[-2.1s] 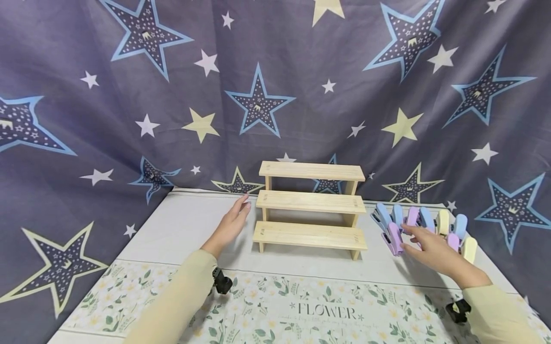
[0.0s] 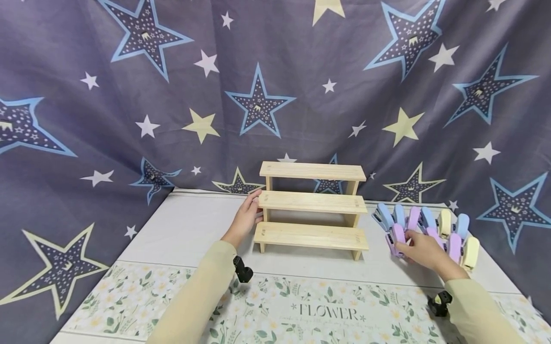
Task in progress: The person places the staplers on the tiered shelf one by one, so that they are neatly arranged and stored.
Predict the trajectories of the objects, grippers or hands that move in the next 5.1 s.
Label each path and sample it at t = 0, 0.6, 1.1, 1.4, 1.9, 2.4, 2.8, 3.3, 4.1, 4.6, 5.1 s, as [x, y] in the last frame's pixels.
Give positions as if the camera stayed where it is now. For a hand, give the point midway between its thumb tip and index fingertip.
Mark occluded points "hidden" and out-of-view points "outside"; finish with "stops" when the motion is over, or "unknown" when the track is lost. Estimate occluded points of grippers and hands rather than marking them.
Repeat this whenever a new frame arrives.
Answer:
purple stapler: [398, 239] [400, 217] [373, 197] [349, 189] [315, 170] [296, 158] [293, 158] stops
right hand: [393, 245] [394, 223] [367, 205] [344, 196] [310, 177] [291, 164] [288, 163] [287, 164] [288, 160] [302, 166] [349, 186]

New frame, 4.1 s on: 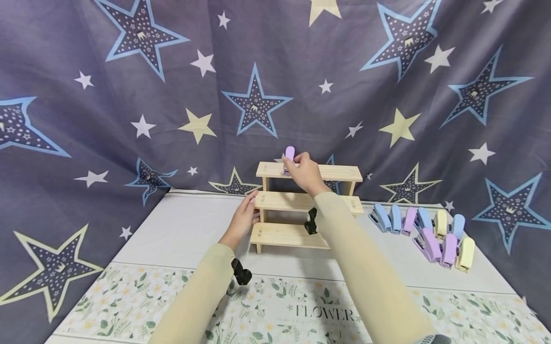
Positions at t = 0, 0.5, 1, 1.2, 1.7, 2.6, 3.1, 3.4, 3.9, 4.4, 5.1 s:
blue stapler: [380, 218] [380, 218] [380, 218] [380, 218] [380, 218] [381, 219] [383, 215] [385, 202] [381, 178] [358, 167] [321, 161]
right hand: [285, 160] [299, 166] [346, 187] [364, 196] [377, 210] [374, 224] [376, 218] [378, 205] [376, 182] [353, 172] [317, 167]

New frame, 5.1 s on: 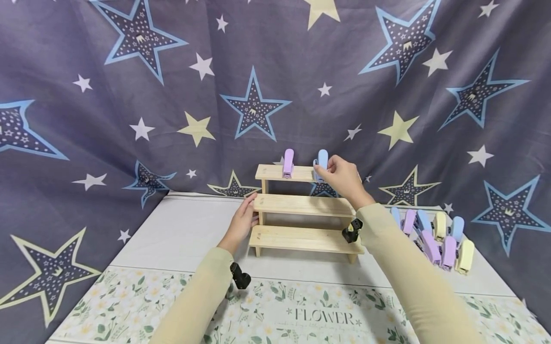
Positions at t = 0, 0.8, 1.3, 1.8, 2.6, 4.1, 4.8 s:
right hand: [316, 169] [309, 168] [306, 168] [305, 167] [310, 166] [388, 206] [387, 222]

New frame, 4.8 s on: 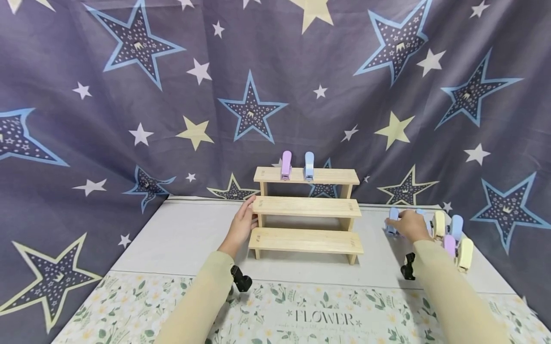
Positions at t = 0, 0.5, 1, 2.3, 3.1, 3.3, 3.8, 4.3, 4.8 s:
blue stapler: [393, 221] [391, 223] [390, 220] [350, 164] [335, 165] stops
right hand: [385, 222] [383, 229] [383, 224] [345, 168] [330, 167] stops

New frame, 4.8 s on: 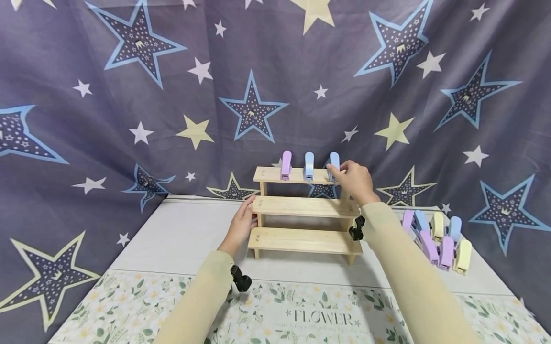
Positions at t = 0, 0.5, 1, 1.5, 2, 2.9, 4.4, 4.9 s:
purple stapler: [429, 247] [429, 247] [429, 247] [429, 247] [429, 247] [425, 247] [396, 224] [357, 213]
right hand: [328, 169] [333, 167] [338, 174] [371, 195] [406, 218] [420, 252] [391, 226] [354, 217]

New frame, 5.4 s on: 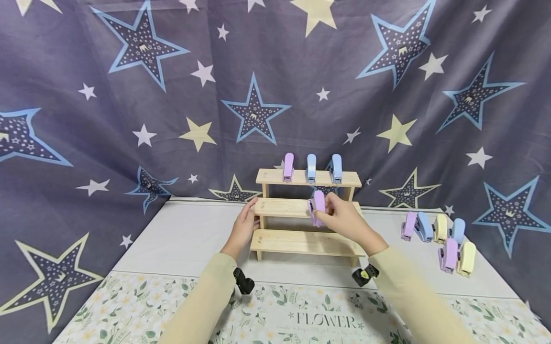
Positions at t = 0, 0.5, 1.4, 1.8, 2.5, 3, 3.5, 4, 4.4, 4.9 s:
purple stapler: [318, 207] [289, 200] [269, 199] stops
right hand: [315, 211] [286, 204] [264, 201] [264, 201] [265, 199] [277, 201] [309, 203] [355, 208] [390, 213] [407, 221]

